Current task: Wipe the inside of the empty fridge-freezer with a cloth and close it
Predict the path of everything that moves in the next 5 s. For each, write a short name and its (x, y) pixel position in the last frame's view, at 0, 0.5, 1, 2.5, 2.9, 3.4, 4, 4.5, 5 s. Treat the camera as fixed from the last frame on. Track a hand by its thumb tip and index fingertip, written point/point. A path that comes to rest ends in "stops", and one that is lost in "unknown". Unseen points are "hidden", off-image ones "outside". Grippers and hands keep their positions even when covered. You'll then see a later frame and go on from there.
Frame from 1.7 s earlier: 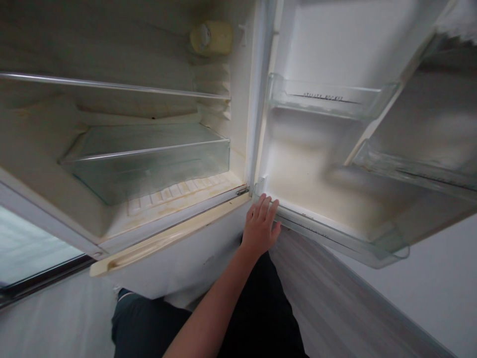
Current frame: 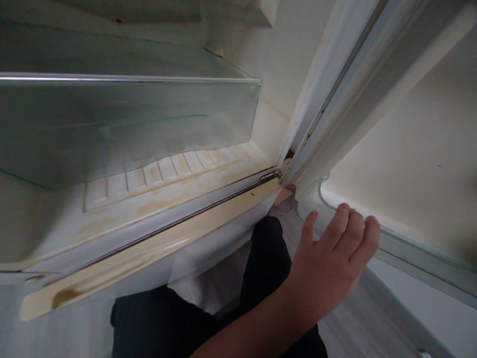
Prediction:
left hand: (357, 249)/(373, 222) (356, 248)/(371, 218) (362, 241)/(378, 218) (358, 241)/(378, 220) (352, 239)/(375, 218) (354, 239)/(372, 219) (358, 241)/(377, 223) (361, 242)/(382, 223) (354, 238)/(376, 221)

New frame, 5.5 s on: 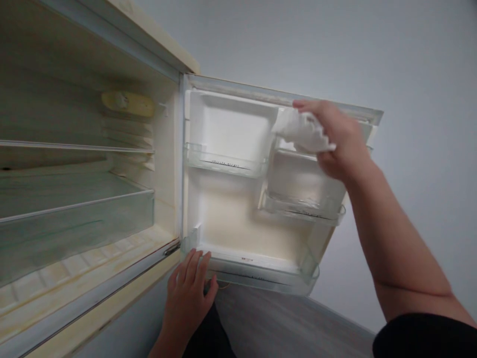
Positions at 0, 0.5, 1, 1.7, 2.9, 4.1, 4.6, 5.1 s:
white cloth: (304, 130) (272, 209) (296, 206) (276, 180) (284, 190) (296, 204) (302, 212) (278, 209)
right hand: (306, 131)/(289, 120) (278, 211)/(264, 197) (302, 207)/(301, 211) (275, 176)/(274, 173) (290, 194)/(284, 187) (300, 221)/(290, 218) (304, 221)/(301, 203) (281, 215)/(264, 199)

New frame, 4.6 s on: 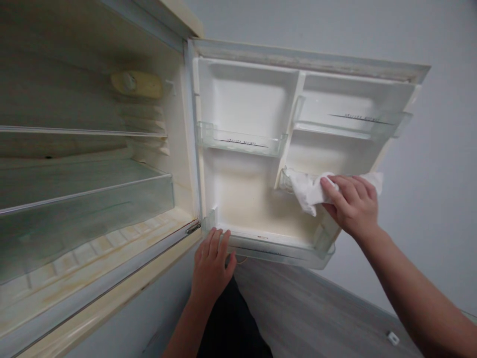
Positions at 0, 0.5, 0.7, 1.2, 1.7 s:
white cloth: (319, 190) (295, 187) (301, 191) (306, 214) (291, 219)
right hand: (321, 199)/(319, 181) (297, 194)/(279, 178) (320, 198)/(301, 187) (310, 219)/(301, 211) (293, 215)/(286, 214)

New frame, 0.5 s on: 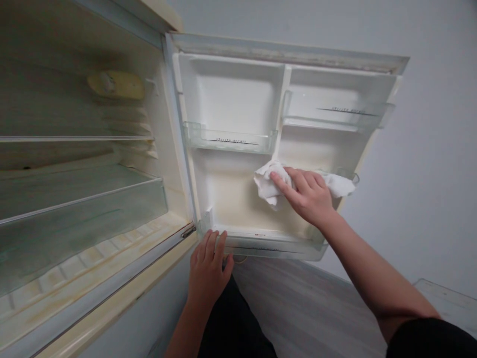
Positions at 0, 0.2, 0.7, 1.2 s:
white cloth: (287, 183) (293, 186) (300, 209) (286, 215)
right hand: (290, 190)/(271, 175) (313, 193)/(293, 182) (304, 214)/(295, 207) (288, 211)/(281, 211)

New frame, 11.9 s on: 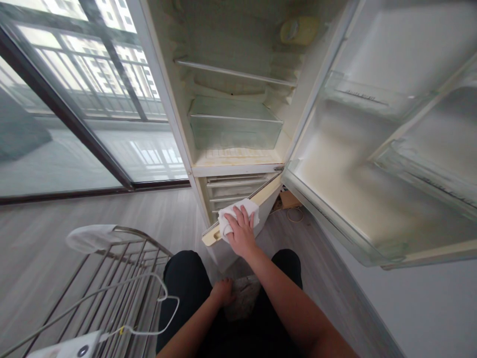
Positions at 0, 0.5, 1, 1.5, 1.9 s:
white cloth: (238, 216) (233, 212) (262, 234) (307, 234) (314, 243)
freezer door with cream trim: (243, 227) (242, 219) (262, 254) (296, 259) (304, 257)
grey marble-patterned stool: (243, 296) (245, 314) (250, 333) (251, 330) (253, 330)
left hand: (236, 296)/(234, 285) (242, 325)/(237, 299) outside/(236, 349) outside/(236, 345) (239, 352)/(241, 331)
right hand: (230, 231)/(224, 216) (221, 224)/(219, 210) (263, 250)/(251, 235) (312, 255)/(302, 240) (323, 262)/(310, 247)

